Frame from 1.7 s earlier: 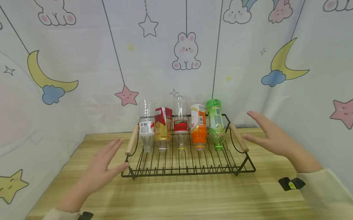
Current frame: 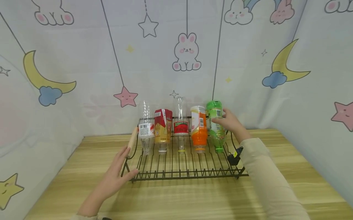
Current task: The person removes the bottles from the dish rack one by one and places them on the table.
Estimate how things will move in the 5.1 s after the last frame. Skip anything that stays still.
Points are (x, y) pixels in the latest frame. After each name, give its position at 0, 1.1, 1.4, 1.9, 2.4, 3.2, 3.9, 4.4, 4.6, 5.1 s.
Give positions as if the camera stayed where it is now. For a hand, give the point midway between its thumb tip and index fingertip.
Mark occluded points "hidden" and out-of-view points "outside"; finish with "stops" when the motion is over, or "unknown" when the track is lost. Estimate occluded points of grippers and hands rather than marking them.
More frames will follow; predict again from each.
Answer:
green tea bottle: (217, 126) (217, 126) (217, 126) (216, 124) (216, 124) (217, 120) (217, 112) (213, 112) (211, 112) (203, 115)
right hand: (215, 113) (212, 124) (212, 125) (211, 125) (211, 125) (212, 122) (214, 112) (211, 111) (209, 112) (202, 116)

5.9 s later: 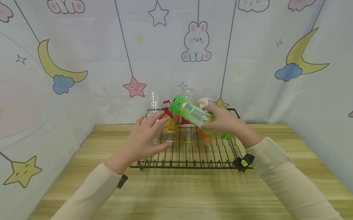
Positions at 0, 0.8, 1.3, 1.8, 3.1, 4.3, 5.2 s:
green tea bottle: (199, 117) (192, 126) (189, 130) (187, 133) (187, 135) (159, 122) (123, 108)
left hand: (167, 130) (176, 130) (178, 132) (179, 133) (180, 135) (154, 123) (116, 114)
right hand: (198, 118) (188, 127) (186, 130) (184, 132) (182, 134) (190, 109) (202, 101)

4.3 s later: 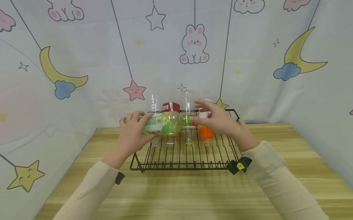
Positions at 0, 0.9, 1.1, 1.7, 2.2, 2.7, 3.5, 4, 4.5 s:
green tea bottle: (158, 123) (122, 111) (119, 111) (107, 115) (95, 121) (93, 128) (90, 133) (90, 135) (89, 136)
left hand: (154, 125) (116, 116) (114, 116) (105, 118) (94, 123) (92, 128) (89, 133) (88, 136) (87, 137)
right hand: (188, 110) (201, 103) (203, 102) (208, 103) (207, 108) (208, 112) (207, 118) stops

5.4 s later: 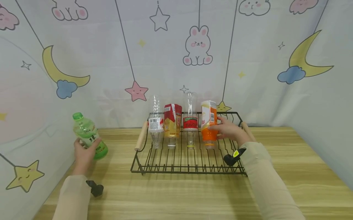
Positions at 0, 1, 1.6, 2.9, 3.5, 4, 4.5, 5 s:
orange and white juice bottle: (209, 123) (211, 115) (208, 115) (193, 128) (187, 138) (183, 144) (183, 148) (183, 151)
left hand: (87, 136) (67, 129) (77, 119) (137, 124) (160, 137) (171, 144) (177, 150) (182, 156)
right hand: (208, 121) (210, 112) (207, 113) (193, 127) (188, 137) (183, 142) (182, 145) (181, 145)

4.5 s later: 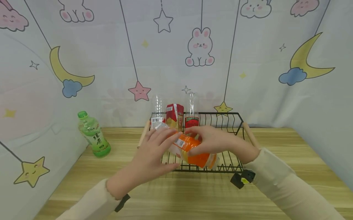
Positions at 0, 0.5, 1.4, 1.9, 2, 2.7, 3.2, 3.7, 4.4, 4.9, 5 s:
orange and white juice bottle: (185, 147) (184, 149) (182, 151) (181, 151) (180, 150) (169, 141) (160, 131) (151, 124) (140, 118) (131, 118) (130, 118)
left hand: (178, 149) (183, 154) (183, 154) (181, 153) (180, 152) (171, 142) (160, 132) (153, 126) (143, 120) (132, 118) (131, 118)
right hand: (183, 143) (183, 144) (180, 147) (179, 146) (178, 145) (182, 121) (189, 111) (191, 107) stops

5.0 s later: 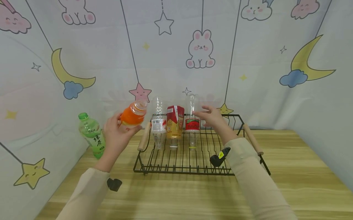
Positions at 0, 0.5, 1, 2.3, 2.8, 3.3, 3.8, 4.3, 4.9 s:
orange and white juice bottle: (131, 119) (129, 122) (127, 125) (123, 134) stops
clear bottle with red and green label: (192, 122) (192, 122) (192, 122) (192, 122) (192, 122) (192, 122) (192, 121) (194, 118) (202, 109)
left hand: (132, 120) (129, 122) (125, 126) (121, 131) (120, 133) unknown
right hand: (194, 108) (196, 111) (194, 115) (192, 122) unknown

